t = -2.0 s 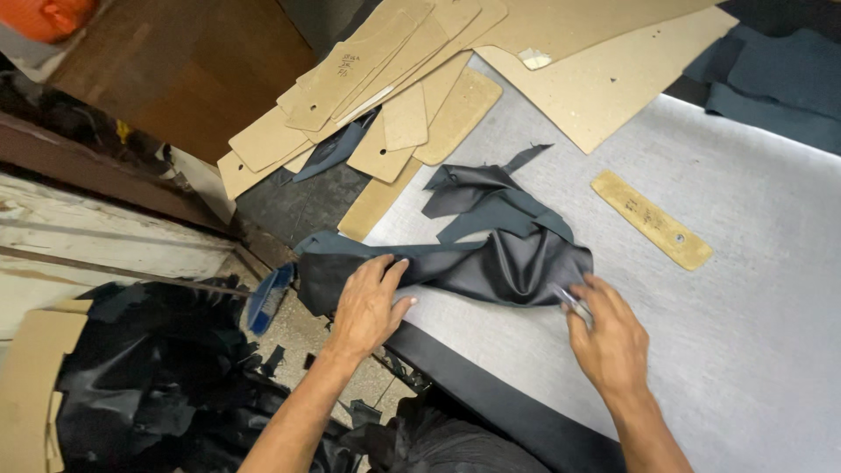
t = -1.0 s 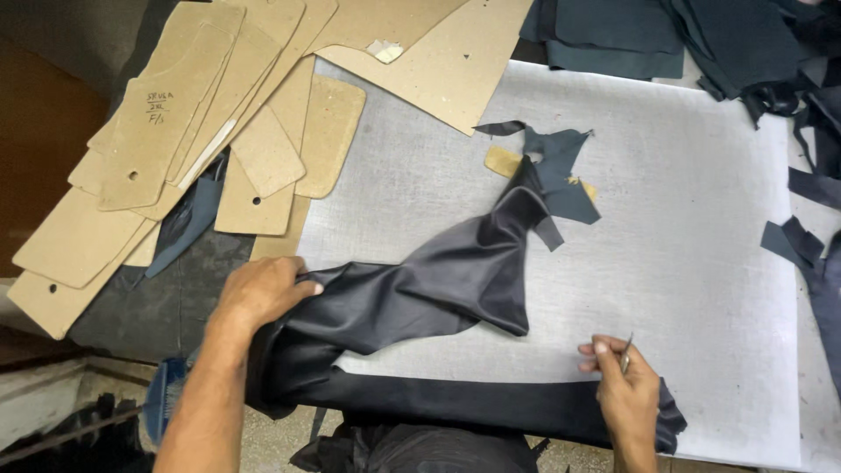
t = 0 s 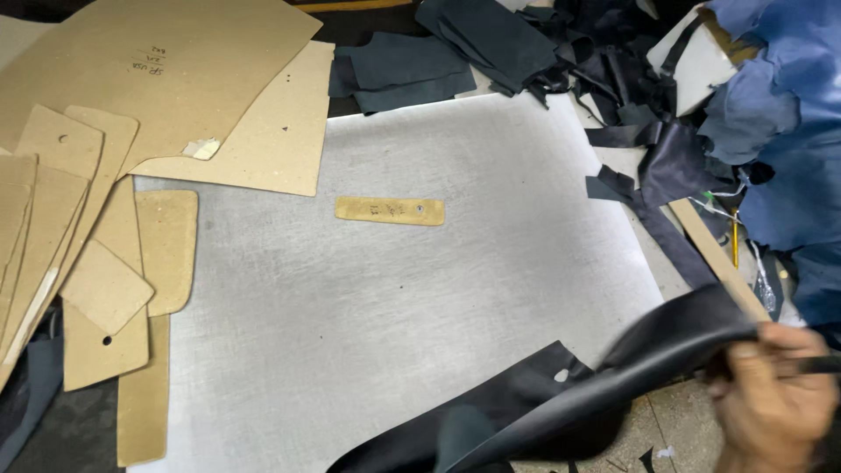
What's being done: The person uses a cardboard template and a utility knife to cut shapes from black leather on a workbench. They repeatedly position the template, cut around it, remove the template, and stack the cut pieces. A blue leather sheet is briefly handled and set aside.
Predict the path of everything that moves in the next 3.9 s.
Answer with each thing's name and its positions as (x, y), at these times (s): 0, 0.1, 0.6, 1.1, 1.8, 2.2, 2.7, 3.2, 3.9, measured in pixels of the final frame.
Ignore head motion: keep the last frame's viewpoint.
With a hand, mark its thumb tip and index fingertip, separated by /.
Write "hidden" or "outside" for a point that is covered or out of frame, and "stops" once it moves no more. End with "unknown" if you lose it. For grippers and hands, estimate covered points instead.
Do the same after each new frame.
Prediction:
black leather piece: (578, 401) (559, 405) (421, 331) (415, 334) (336, 346) (247, 319) (253, 309) (234, 279) (281, 376)
silver utility knife: hidden hidden (616, 299) (578, 379) (573, 424) (514, 288) hidden hidden (544, 260)
right hand: (723, 335)/(730, 323) (756, 320)/(765, 305) (603, 299)/(611, 280) (551, 379)/(572, 373) (569, 440)/(578, 436) (512, 301)/(518, 294) unknown

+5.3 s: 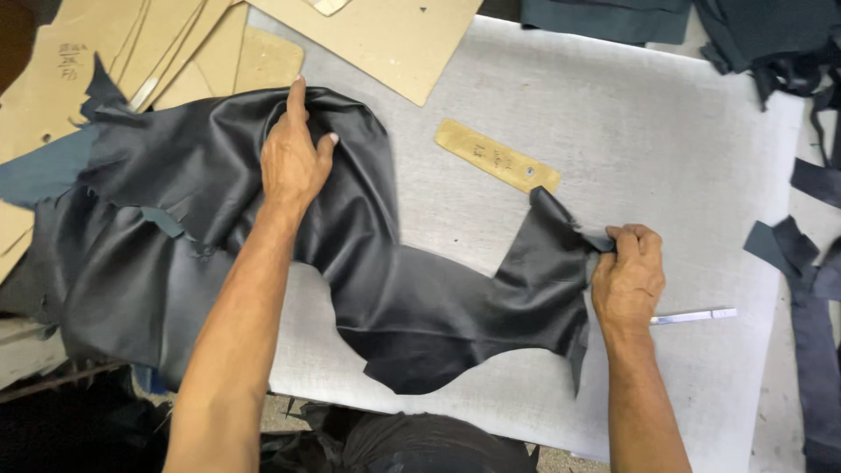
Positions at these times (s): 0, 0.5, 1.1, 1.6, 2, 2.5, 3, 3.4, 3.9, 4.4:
black leather piece: (355, 256) (355, 257) (364, 276) (364, 271) (460, 302) (571, 253) (569, 253) (572, 277) (563, 226) (574, 246)
left hand: (333, 136)/(299, 83) (364, 355)/(383, 322) (422, 381)/(412, 352) (458, 363)/(445, 298) (563, 390)/(586, 327) (611, 317)/(630, 304) (575, 321)/(591, 266) (579, 306)/(583, 240) (583, 299)/(589, 234) (561, 299)/(568, 242)
right hand: (611, 249)/(618, 230) (573, 347)/(594, 354) (610, 342)/(626, 346) (612, 336)/(625, 344) (628, 346)/(638, 344) (618, 338)/(633, 339) (622, 344)/(636, 346) (617, 338)/(629, 331) (591, 237)/(603, 233) (656, 238)/(663, 243)

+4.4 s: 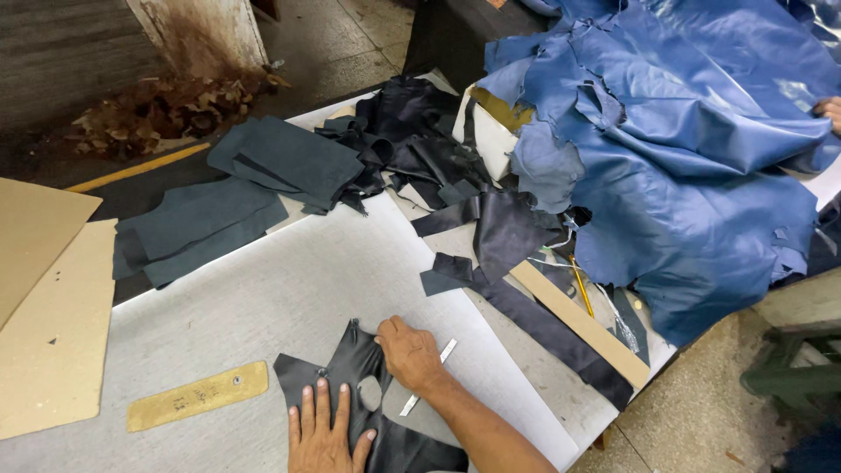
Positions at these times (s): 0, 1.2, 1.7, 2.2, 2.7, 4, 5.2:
black leather piece: (335, 388) (343, 376) outside outside outside outside outside
silver utility knife: (431, 373) (431, 373) (431, 373) (446, 367) (461, 365) (452, 422) (460, 418)
left hand: (371, 430)/(342, 381) (390, 423)/(359, 382) (339, 421)/(304, 383) (331, 417)/(315, 377) outside/(402, 433) outside outside
right hand: (374, 336)/(383, 334) (368, 342)/(383, 337) (425, 343)/(424, 323) (471, 377)/(470, 365) (469, 370)/(477, 359) (458, 416)/(474, 415) (470, 418)/(479, 419)

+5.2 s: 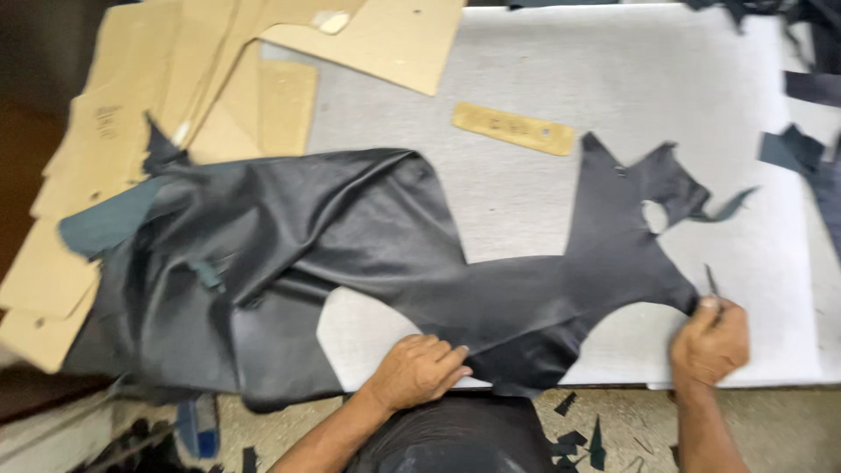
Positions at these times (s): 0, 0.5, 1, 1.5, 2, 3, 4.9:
silver utility knife: (714, 290) (733, 303) (712, 309) (718, 300) (725, 289) (705, 308) hidden
left hand: (468, 374)/(463, 353) (460, 359)/(453, 342) (441, 321)/(430, 317) (437, 317)/(428, 316) (445, 324)/(442, 321) (439, 338)/(438, 333) (435, 324)/(431, 321)
right hand: (712, 298)/(714, 304) (726, 306)/(722, 309) (705, 316)/(699, 310) unknown

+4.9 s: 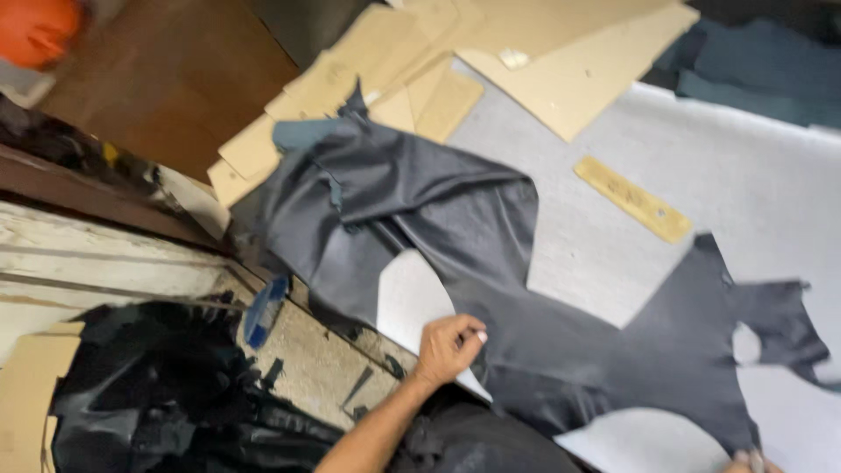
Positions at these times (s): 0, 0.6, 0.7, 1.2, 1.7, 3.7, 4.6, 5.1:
silver utility knife: hidden (751, 465) (750, 463) (759, 468) (751, 470) hidden (715, 444) (719, 437)
long cardboard strip template: hidden hidden hidden hidden hidden (799, 424) (603, 386) (603, 384)
left hand: (482, 334)/(480, 329) (437, 295)/(444, 291) (436, 290)/(441, 287) (442, 291)/(449, 286) (471, 324)/(474, 316) (455, 308)/(456, 301) (462, 377)/(472, 356) (463, 377)/(473, 358)

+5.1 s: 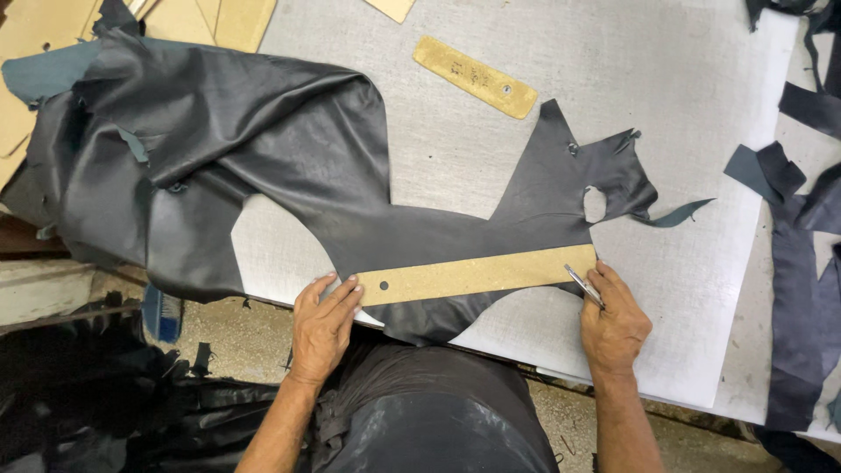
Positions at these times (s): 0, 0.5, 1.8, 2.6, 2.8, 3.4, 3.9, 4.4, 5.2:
silver utility knife: (585, 285) (591, 290) (402, 269) (605, 255) (643, 264) (383, 308) (381, 344) (396, 322) (634, 295)
long cardboard strip template: (476, 275) (476, 276) (490, 279) (482, 282) (484, 282) (510, 281) (503, 281) (515, 281) (481, 283)
left hand: (356, 308)/(361, 286) (356, 309)/(363, 289) (462, 363)/(441, 297) (443, 346)/(444, 296) (426, 326)/(439, 297) (447, 276)/(477, 283) (449, 279)/(473, 286) (431, 290)/(484, 279) (388, 291)/(437, 279)
right hand: (593, 285)/(593, 273) (596, 287)/(597, 272) (425, 274)/(409, 262) (640, 274)/(607, 242) (673, 286)/(660, 271) (381, 319)/(387, 302) (380, 362)/(385, 341) (417, 336)/(395, 311) (670, 307)/(656, 293)

